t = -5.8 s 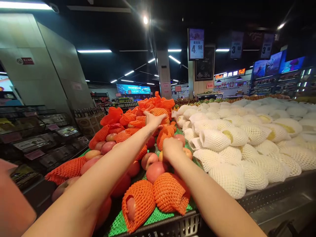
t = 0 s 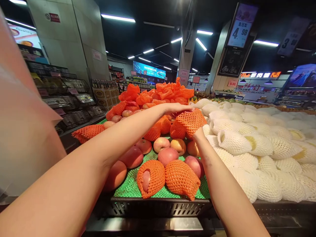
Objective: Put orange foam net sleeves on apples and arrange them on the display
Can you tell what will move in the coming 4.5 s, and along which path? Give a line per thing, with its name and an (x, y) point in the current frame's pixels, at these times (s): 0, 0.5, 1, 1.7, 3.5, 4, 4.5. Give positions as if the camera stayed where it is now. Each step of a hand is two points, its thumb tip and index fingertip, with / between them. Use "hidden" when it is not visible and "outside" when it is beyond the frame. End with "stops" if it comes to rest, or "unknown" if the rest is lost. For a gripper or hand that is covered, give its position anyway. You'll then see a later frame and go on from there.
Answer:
orange foam net sleeve: (192, 121) (198, 120) (195, 118) (195, 120) (181, 127) stops
left hand: (195, 110)/(187, 115) (202, 108)/(194, 114) (194, 117)/(194, 111) (192, 121)/(187, 119) unknown

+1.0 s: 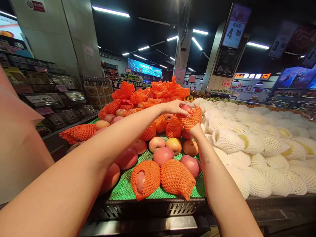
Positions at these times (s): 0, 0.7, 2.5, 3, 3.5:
orange foam net sleeve: (191, 118) (190, 119) (177, 126) stops
left hand: (190, 116)/(189, 110) (187, 120)/(182, 118) unknown
right hand: (182, 118)/(179, 113) (179, 124)/(180, 119) (197, 111)/(199, 108) (193, 110)/(194, 109) (192, 110)/(191, 111)

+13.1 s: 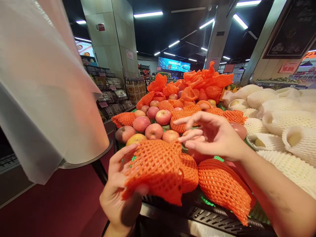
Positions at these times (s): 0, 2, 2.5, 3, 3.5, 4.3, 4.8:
orange foam net sleeve: (156, 169) (157, 137) (148, 146) (141, 143) (140, 142) (151, 153) (141, 150)
red apple: hidden (151, 142) (143, 151) (139, 145) (137, 144) (145, 157) (136, 154)
left hand: (152, 176)/(141, 184) (154, 148)/(155, 129) (150, 159)/(142, 134) (153, 153)/(130, 135) (154, 152)/(127, 132) (154, 159)/(146, 139) (154, 174)/(136, 132)

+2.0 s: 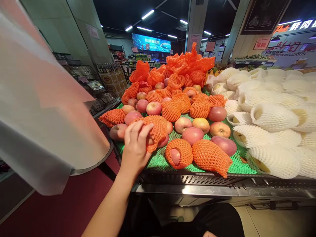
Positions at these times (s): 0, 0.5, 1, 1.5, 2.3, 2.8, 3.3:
orange foam net sleeve: (154, 131) (149, 140) (141, 138) (140, 138) (151, 145) (144, 145) (146, 145)
red apple: (150, 136) (145, 145) (139, 141) (137, 140) (147, 150) (140, 149) (140, 148)
left hand: (153, 140)/(152, 125) (152, 150)/(141, 131) (152, 145)/(129, 134) (154, 144)/(126, 132) (155, 150)/(144, 134) (159, 161)/(135, 130) (150, 153)/(144, 134)

